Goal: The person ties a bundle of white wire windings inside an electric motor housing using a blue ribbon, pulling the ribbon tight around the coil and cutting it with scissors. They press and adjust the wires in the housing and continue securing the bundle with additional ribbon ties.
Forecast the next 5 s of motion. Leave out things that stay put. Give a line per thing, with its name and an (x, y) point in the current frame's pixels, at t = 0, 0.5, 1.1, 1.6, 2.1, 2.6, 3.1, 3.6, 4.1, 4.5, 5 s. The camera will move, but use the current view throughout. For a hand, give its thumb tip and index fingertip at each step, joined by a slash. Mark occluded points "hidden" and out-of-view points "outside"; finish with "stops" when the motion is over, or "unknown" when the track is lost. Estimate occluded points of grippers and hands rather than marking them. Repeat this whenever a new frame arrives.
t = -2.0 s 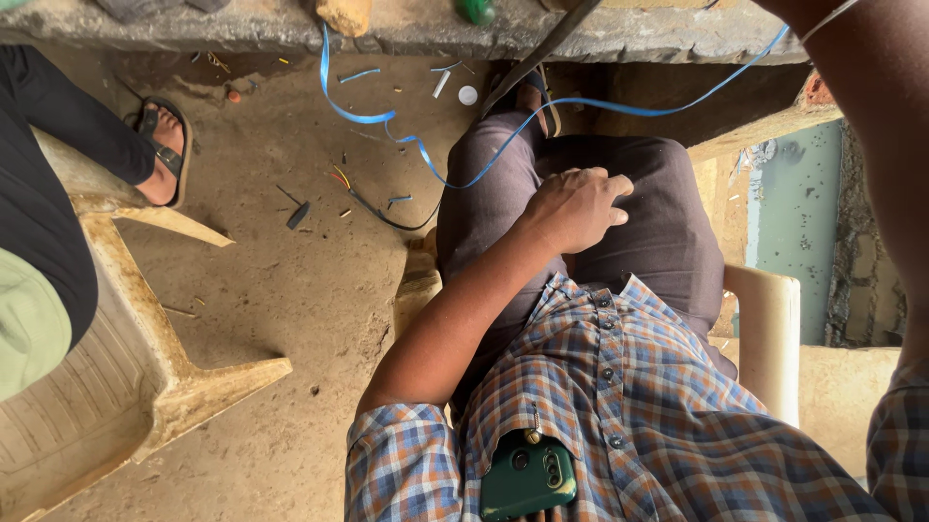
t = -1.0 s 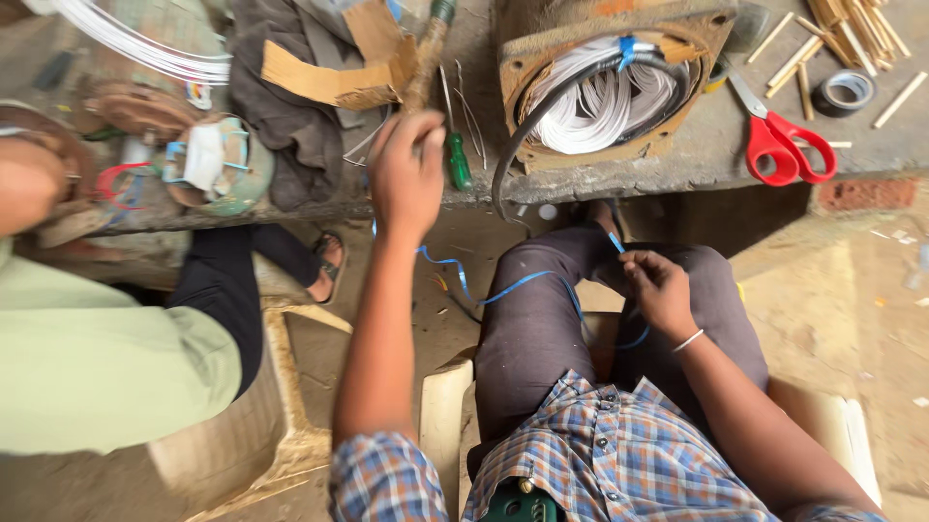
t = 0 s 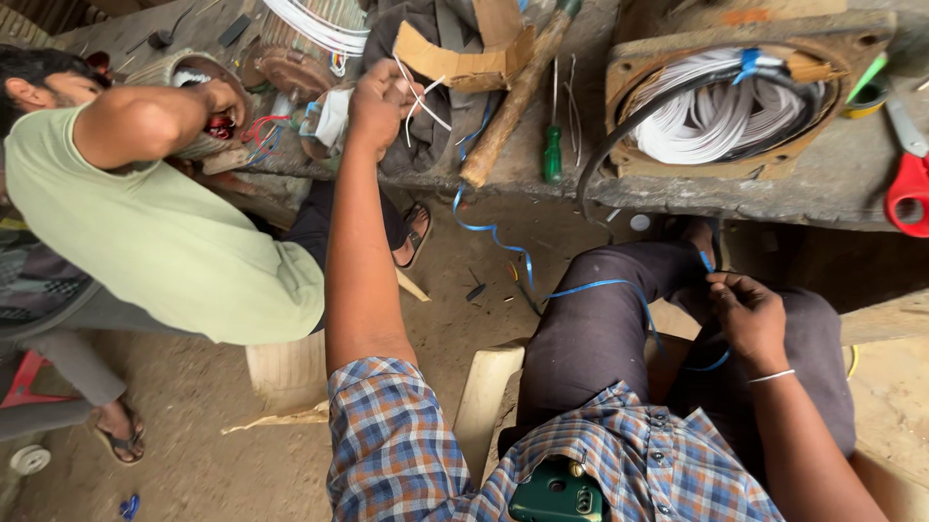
long blue ribbon: (573, 290) (583, 288) (588, 289) (596, 286) (581, 285) (581, 293) (664, 339) (630, 368) (643, 359) (580, 309) (558, 311)
short white wire threader: (572, 116) (572, 116) hidden hidden (541, 54) (589, 277) (635, 288) (637, 280) (654, 270) (662, 304) (665, 304)
curved white wire scrap: (421, 101) (441, 107) (448, 109) stops
left hand: (409, 77)/(413, 75) (424, 84)/(411, 70) (572, 106)/(571, 86) (570, 99)/(567, 85) (549, 85)/(549, 81) (545, 303)/(556, 288) (618, 290)/(624, 294) (625, 279)/(631, 279) (644, 283)/(653, 267) (673, 307)/(675, 313) (670, 277)/(668, 284)
right hand: (717, 286)/(711, 280) (719, 292)/(717, 287) (710, 292)/(706, 286) (714, 285)/(707, 279) (713, 283)/(709, 275) (700, 297)/(706, 276) (680, 309)/(682, 302) (660, 313)/(647, 322) (670, 320)/(667, 318) (657, 328)/(648, 328) (659, 318)/(670, 332)

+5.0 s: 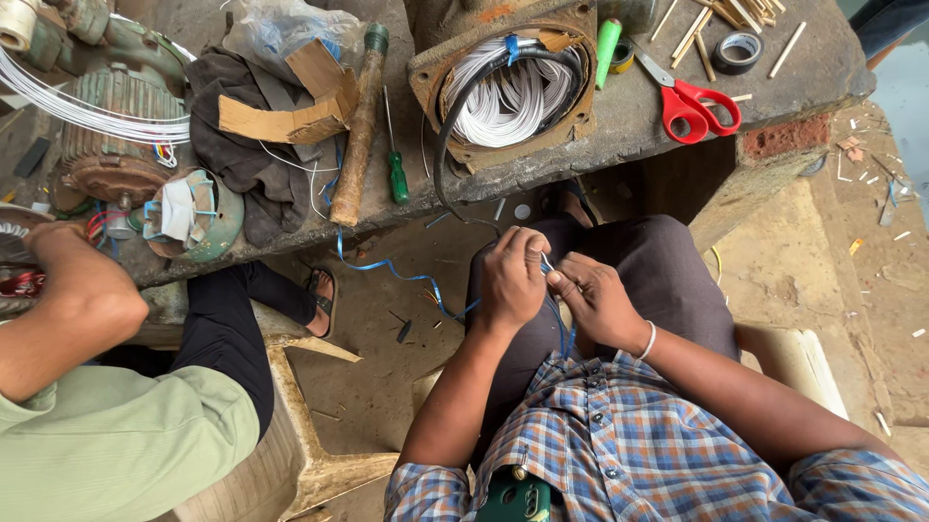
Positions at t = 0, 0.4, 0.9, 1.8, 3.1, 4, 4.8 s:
long blue ribbon: (467, 309) (555, 326) (551, 316) (566, 332) (590, 337) (534, 235) (522, 217)
short white wire threader: (546, 262) (547, 245) (553, 254) (570, 227) (524, 152) hidden hidden
left hand: (539, 238)/(542, 246) (535, 234)/(549, 224) (538, 229)/(556, 237) (580, 247)/(582, 246) (533, 174)/(537, 158) (523, 173)/(529, 143) (530, 164)/(536, 135)
right hand: (550, 278)/(563, 287) (560, 269)/(572, 284) (563, 268)/(566, 290) (578, 258)/(575, 275) (599, 243)/(587, 244) (579, 137)/(569, 118) (535, 135)/(523, 114)

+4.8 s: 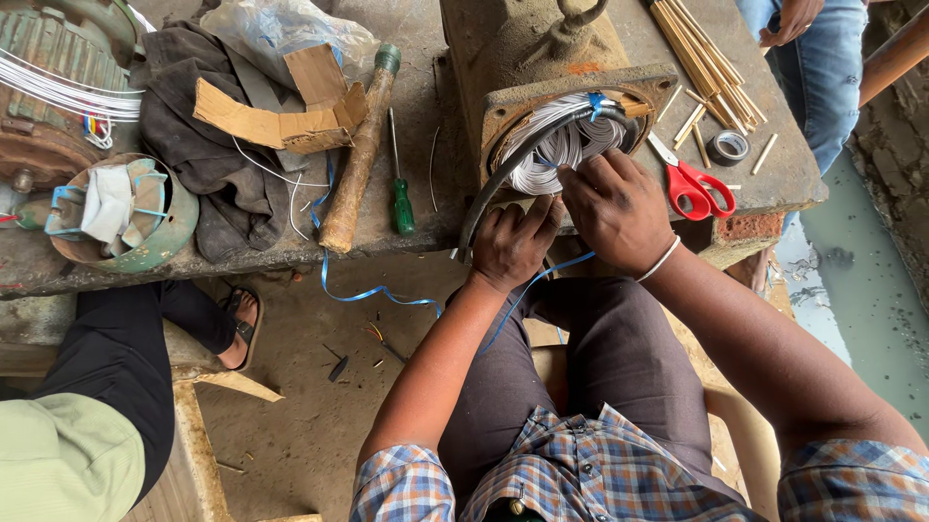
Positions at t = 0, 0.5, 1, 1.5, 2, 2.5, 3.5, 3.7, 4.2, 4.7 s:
long blue ribbon: (544, 273) (545, 271) (434, 311) (433, 319) (575, 245) (579, 246) (563, 220) stops
short white wire threader: hidden hidden (540, 242) (530, 248) (546, 229) (547, 204) hidden hidden hidden hidden
left hand: (545, 219)/(557, 193) (546, 218)/(551, 201) (554, 275)/(557, 260) (545, 276)/(545, 266) (553, 262)/(562, 247) (554, 235)/(561, 213) (543, 221)/(551, 201) stops
right hand: (568, 194)/(561, 171) (557, 172)/(554, 172) (589, 195)/(586, 178) (560, 227)/(552, 197) (603, 194)/(607, 195) (604, 201)/(610, 203) (580, 191)/(579, 181) (581, 193)/(589, 179) (579, 198)/(576, 180) (578, 193)/(570, 172)

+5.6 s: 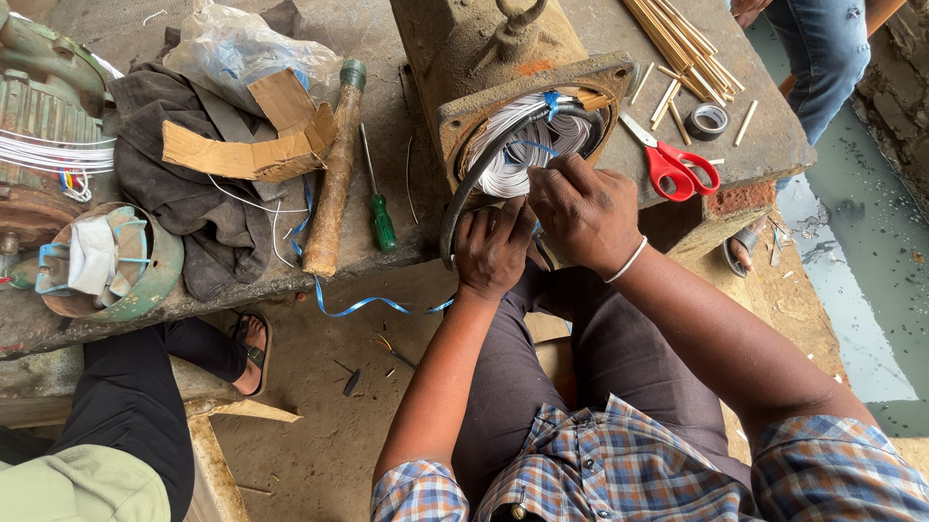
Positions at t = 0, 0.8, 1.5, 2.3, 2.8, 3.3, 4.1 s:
long blue ribbon: (428, 309) (424, 309) (423, 310) (532, 239) (509, 256) (528, 242) (550, 232)
short white wire threader: hidden hidden hidden (503, 261) (408, 200) (422, 186) (422, 186)
left hand: (527, 218)/(526, 206) (526, 221)/(526, 197) (527, 224)/(530, 195) (502, 292)/(507, 288) (411, 237)/(413, 213) (510, 226)/(520, 204) (524, 243)/(532, 228)
right hand: (535, 196)/(533, 174) (530, 187)/(525, 167) (526, 189)/(521, 163) (576, 188)/(575, 163) (560, 195)/(558, 183) (536, 198)/(529, 199) (592, 256)/(591, 286)

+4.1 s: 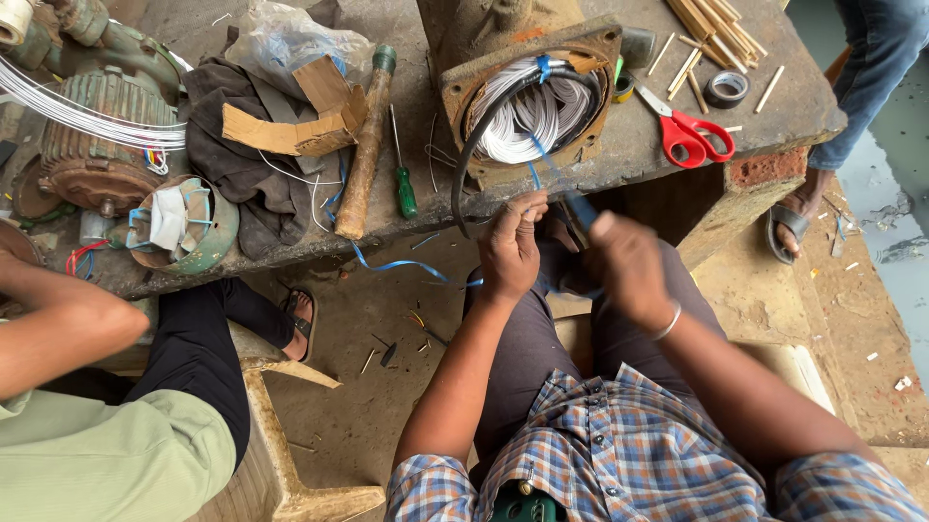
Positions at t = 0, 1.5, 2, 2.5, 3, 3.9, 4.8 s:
long blue ribbon: (559, 196) (558, 201) (533, 184) (541, 190) (545, 187) (552, 190) (546, 183)
green-handled mallet: (630, 55) (630, 55) (630, 55) (630, 55) (609, 80) (567, 127) (588, 137)
left hand: (532, 205)/(541, 192) (560, 203)/(579, 200) (538, 204)/(551, 211) (546, 203)/(557, 214) (553, 214)/(561, 224) stops
right hand: (600, 220)/(600, 250) (571, 237)/(562, 233) (556, 159)/(540, 126) (543, 158)/(528, 130) (624, 71)/(646, 26) (578, 151)/(576, 176) (571, 161)/(579, 179)

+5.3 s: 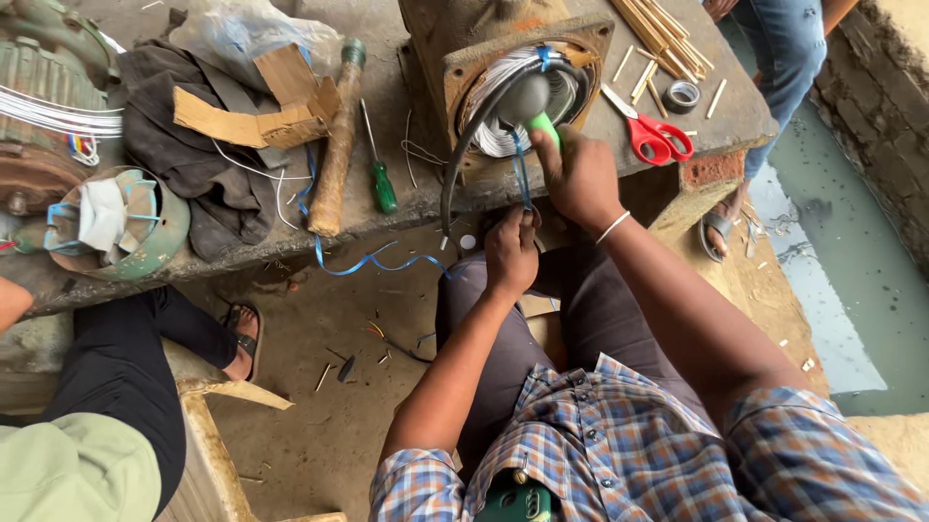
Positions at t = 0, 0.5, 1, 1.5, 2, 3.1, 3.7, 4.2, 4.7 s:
green-handled mallet: (533, 113) (546, 126) (551, 147) (565, 226) (554, 179) (654, 149) (615, 67) (626, 68) (626, 68)
right hand: (534, 141)/(552, 153) (556, 152)/(557, 186) (562, 181)/(566, 184) (590, 243)/(609, 217) (582, 198)/(612, 178) (623, 166)/(618, 172) (606, 75)/(630, 54) (528, 155)/(528, 161) (516, 172)/(505, 161)

